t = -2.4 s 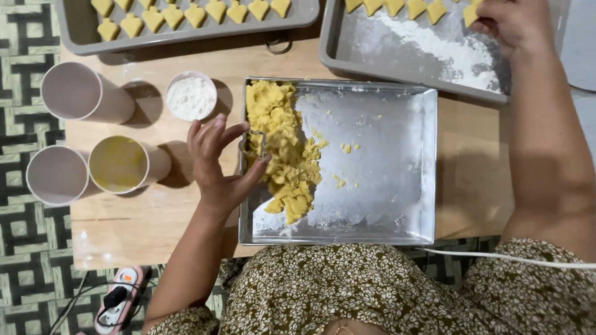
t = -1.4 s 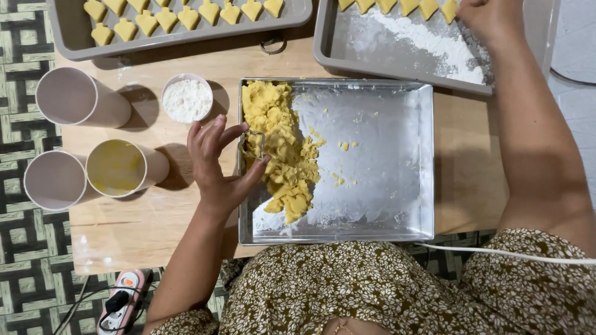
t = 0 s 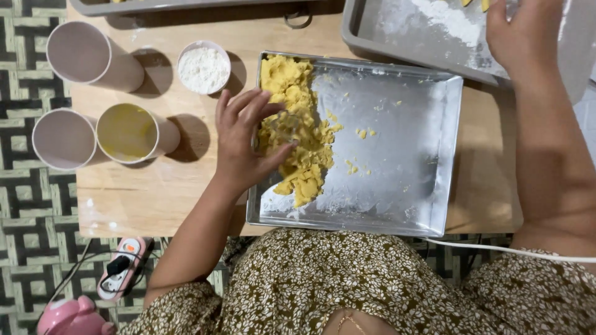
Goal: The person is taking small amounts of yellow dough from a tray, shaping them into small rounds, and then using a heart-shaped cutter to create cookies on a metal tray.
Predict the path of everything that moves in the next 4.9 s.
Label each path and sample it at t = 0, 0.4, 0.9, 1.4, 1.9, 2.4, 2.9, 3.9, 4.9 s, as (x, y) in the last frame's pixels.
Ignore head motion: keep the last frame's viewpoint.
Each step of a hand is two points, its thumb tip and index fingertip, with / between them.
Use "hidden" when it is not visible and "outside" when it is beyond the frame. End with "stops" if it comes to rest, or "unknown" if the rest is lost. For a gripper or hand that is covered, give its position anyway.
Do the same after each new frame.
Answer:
heart-shaped metal cookie cutter: (285, 128) (272, 123) (271, 123) (271, 125) (276, 125) stops
small piece of yellow dough: hidden hidden (298, 128) (339, 119) (373, 104) (382, 107) (386, 110) (387, 109) (397, 108)
left hand: (295, 141)/(263, 98) (289, 135)/(249, 94) (289, 134)/(247, 93) (288, 138)/(247, 97) (291, 137)/(254, 97) (290, 138)/(254, 98) (291, 138)/(256, 98) stops

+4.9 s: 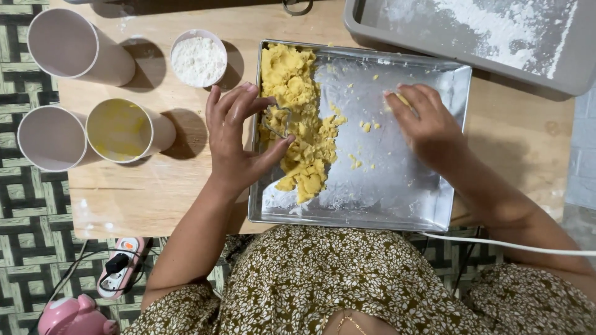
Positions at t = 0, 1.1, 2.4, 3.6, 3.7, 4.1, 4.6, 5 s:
right hand: (398, 109)/(392, 96) (410, 122)/(411, 102) (386, 144)/(400, 95) (384, 146)/(398, 93) (384, 147)/(400, 94) (385, 146)/(407, 91) (376, 149)/(392, 90) (378, 148)/(395, 91)

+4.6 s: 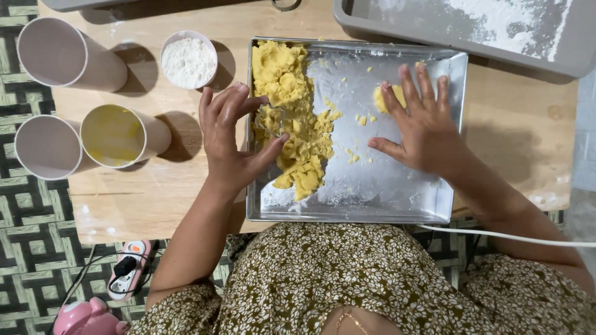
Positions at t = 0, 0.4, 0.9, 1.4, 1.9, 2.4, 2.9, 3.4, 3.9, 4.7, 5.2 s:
heart-shaped metal cookie cutter: (270, 121) (272, 121) (307, 131) (366, 129) (413, 99) (393, 103) stops
left hand: (285, 134)/(246, 94) (286, 133)/(247, 94) (317, 147)/(291, 103) (361, 130)/(366, 101) (241, 118)/(193, 80) (232, 116)/(185, 80) (226, 114)/(187, 84) (226, 114)/(187, 83) (229, 115)/(183, 80) (227, 114)/(190, 84) (228, 114)/(191, 84)
right hand: (372, 144)/(386, 82) (374, 143)/(388, 84) (388, 135)/(410, 75) (356, 144)/(370, 85) (414, 110)/(411, 73) (400, 114)/(383, 82) (393, 113)/(392, 70) (391, 113)/(387, 74) (392, 115)/(385, 80) (380, 143)/(388, 94) (394, 130)/(409, 86)

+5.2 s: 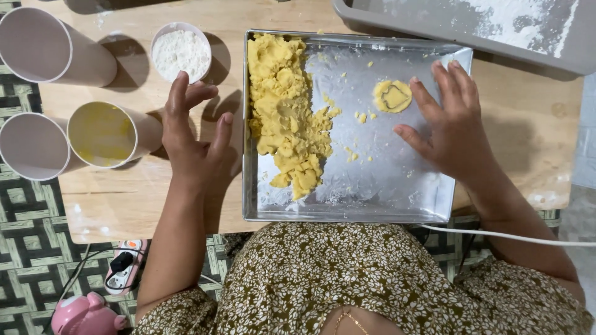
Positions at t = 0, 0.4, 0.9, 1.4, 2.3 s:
small piece of yellow dough: (392, 96) (392, 96) (395, 95) (393, 94) (376, 90)
right hand: (396, 128)/(412, 81) (391, 114)/(402, 72) (402, 109)/(404, 73) (411, 91)/(408, 75) (390, 83)/(365, 67)

